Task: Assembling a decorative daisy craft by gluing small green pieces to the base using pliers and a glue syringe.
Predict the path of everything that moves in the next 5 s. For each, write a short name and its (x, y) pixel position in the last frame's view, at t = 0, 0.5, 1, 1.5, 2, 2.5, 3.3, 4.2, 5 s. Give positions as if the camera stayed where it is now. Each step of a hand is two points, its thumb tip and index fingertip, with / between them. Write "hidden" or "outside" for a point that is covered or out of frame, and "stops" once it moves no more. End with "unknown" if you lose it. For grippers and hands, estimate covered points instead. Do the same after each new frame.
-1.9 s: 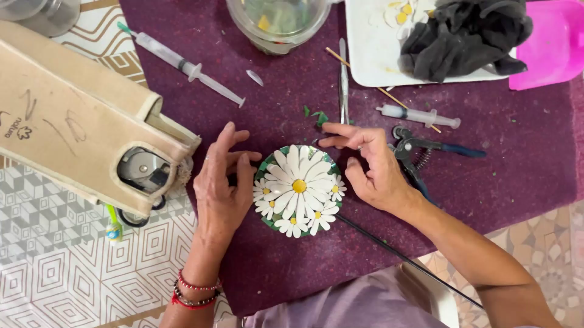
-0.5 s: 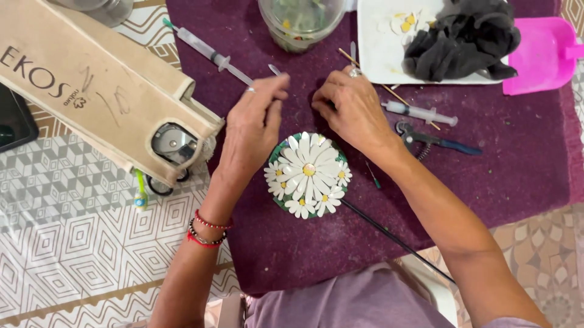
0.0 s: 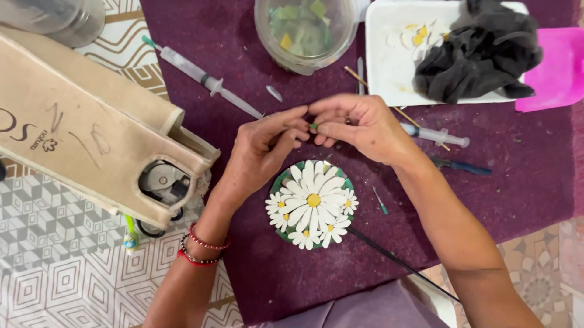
small green mosaic piece: (313, 127) (305, 136) (308, 139) (312, 147) (313, 146) (314, 157) hidden hidden (312, 157)
left hand: (295, 132)/(309, 111) (304, 140)/(308, 130) (307, 143)/(309, 137) (303, 147)/(309, 132) (310, 141)/(317, 142) (315, 148)/(314, 155) (287, 157)/(310, 164) (299, 152)/(315, 145) (307, 158)/(308, 143)
right hand: (319, 130)/(308, 110) (329, 114)/(316, 104) (314, 139)/(310, 137) (318, 146)/(311, 141) (321, 136)/(316, 132) (323, 153)/(330, 135) (326, 149)/(331, 139) (316, 157)/(327, 144) (314, 158)/(325, 147)

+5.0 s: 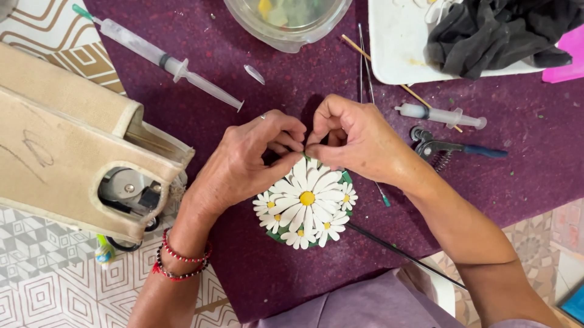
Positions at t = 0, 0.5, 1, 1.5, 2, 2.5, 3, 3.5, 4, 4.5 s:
small green mosaic piece: (305, 153) hidden hidden hidden (300, 131) (306, 131) (303, 150) (305, 151) (307, 152) hidden
left hand: (299, 154)/(299, 137) (309, 158)/(310, 149) (301, 138)/(297, 140) (274, 125)/(290, 109) (296, 136)/(302, 122) (303, 136)/(294, 112) (286, 140)/(294, 125) (281, 146)/(293, 126) (286, 149)/(302, 137) (288, 150)/(302, 140)
right hand: (307, 151)/(320, 139) (374, 83)/(374, 71) (342, 101)/(340, 90) (302, 138)/(293, 118) (306, 131)/(301, 131) (311, 129)/(304, 110) (305, 150)/(301, 149) (316, 148)/(300, 151) (313, 134)/(305, 125) (304, 151)/(300, 134)

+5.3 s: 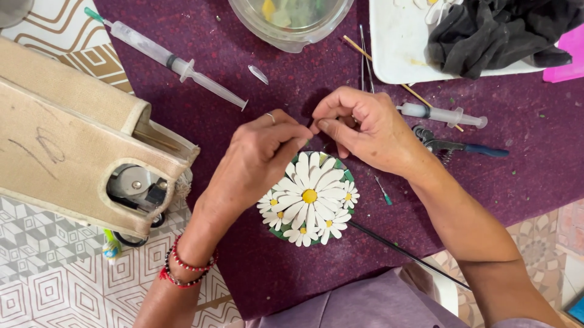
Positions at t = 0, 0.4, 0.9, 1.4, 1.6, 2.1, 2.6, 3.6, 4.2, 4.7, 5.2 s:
small green mosaic piece: hidden hidden hidden hidden hidden hidden (310, 151) hidden hidden (316, 128) (339, 165)
left hand: (305, 137)/(311, 135) (303, 148)/(301, 159) (298, 152)/(319, 141) (299, 148)/(304, 156) (306, 145)/(291, 156) (300, 146)/(304, 140) (302, 146)/(306, 129) (284, 154)/(307, 127) (285, 152)/(306, 103) (316, 137)/(317, 124) (337, 171)/(344, 169)
right hand: (319, 121)/(317, 121) (326, 129)/(320, 124) (324, 137)/(326, 118) (312, 151)/(327, 125) (310, 153)/(322, 125) (318, 139)/(332, 126) (319, 146)/(322, 130) (309, 154)/(325, 131) (306, 151)/(320, 131) (318, 123)/(353, 102) (346, 166)/(368, 137)

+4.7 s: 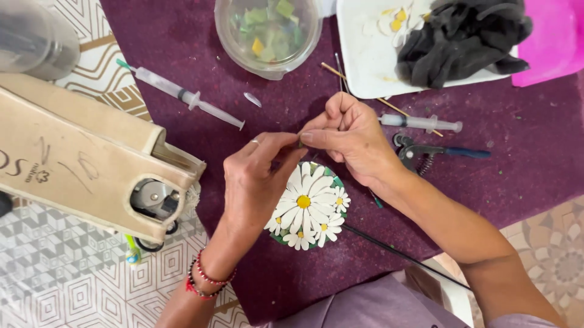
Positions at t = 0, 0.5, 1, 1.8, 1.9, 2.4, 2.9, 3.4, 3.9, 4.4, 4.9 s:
blue-handled mosaic pliers: (420, 153) (420, 153) (411, 155) (376, 197) (376, 194) (366, 181) (366, 185) (360, 176) (371, 167) (397, 142) (401, 117)
small green mosaic piece: (300, 141) (319, 170) (325, 184) (344, 179) (343, 176) (334, 162) (332, 160) (331, 158) (329, 157) (343, 166) hidden
left hand: (301, 149)/(300, 137) (317, 175)/(322, 172) (323, 190)/(321, 184) (343, 184)/(343, 177) (340, 181)/(340, 174) (334, 169)/(332, 168) (330, 162)/(329, 159) (323, 157)/(323, 154) (334, 169)/(328, 154) (342, 176)/(337, 162) (350, 193)/(353, 178)
right hand: (303, 137)/(330, 118) (325, 170)/(342, 145) (437, 203)/(457, 138) (399, 253)/(385, 238) (398, 248)/(386, 236) (392, 230)/(378, 220) (387, 236)/(379, 228) (386, 224)/(372, 214) (397, 222)/(384, 209) (371, 200)/(377, 183) (359, 182)/(378, 167)

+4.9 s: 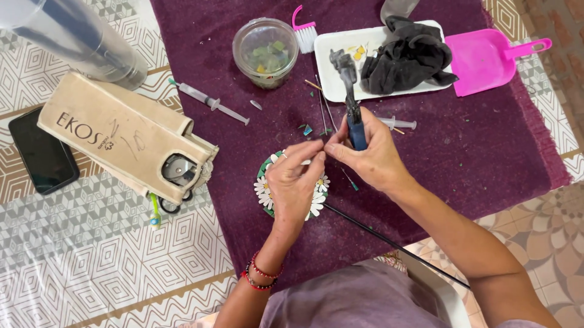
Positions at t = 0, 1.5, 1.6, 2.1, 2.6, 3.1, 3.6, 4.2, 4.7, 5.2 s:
blue-handled mosaic pliers: (350, 96) (348, 162) (355, 161) (389, 158) stops
short glue syringe without needle: (390, 123) (390, 123) (390, 123) (390, 123) (406, 129) (292, 100) (305, 113) (306, 115) (322, 128) (335, 109)
left hand: (320, 154)/(320, 140) (318, 151)/(315, 143) (312, 151)/(305, 133) (264, 128)/(262, 121) (265, 128)/(266, 121) (261, 129)/(260, 123) (262, 129)/(261, 122) (260, 128)/(260, 118) (262, 134)/(257, 123) (271, 136)/(255, 130)
right hand: (326, 145)/(339, 133) (363, 208)/(368, 198) (369, 202)/(360, 191) (399, 166)/(406, 136) (401, 136)/(401, 116) (312, 64)/(296, 101) (314, 76)/(304, 115) (309, 83)/(301, 119) (301, 138)/(302, 134) (296, 132)/(290, 126)

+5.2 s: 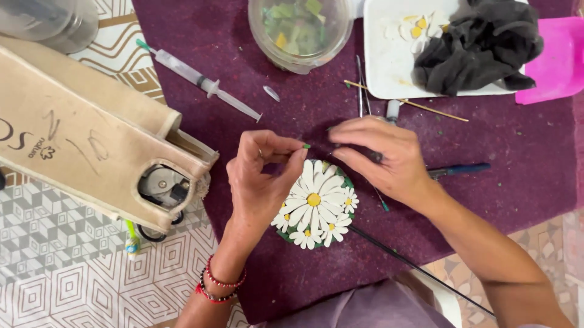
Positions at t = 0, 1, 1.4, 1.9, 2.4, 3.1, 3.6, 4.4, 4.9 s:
short glue syringe without needle: (391, 120) (392, 132) stops
small green mosaic piece: (307, 146) (317, 160) hidden hidden hidden hidden (318, 163) stops
left hand: (301, 151)/(281, 145) (279, 133)/(274, 115) (279, 132)/(277, 117) (276, 131)/(276, 119) (275, 131)/(276, 118) (274, 130)/(276, 117) (275, 130)/(275, 119) (277, 130)/(276, 120) (271, 127)/(269, 128)
right hand: (338, 152)/(331, 143) (316, 151)/(316, 152) (312, 157)/(313, 160) (324, 157)/(308, 162) (327, 156)/(310, 161) (340, 149)/(312, 151) (359, 169)/(342, 121) (389, 188)/(386, 145) (413, 201)/(405, 184)

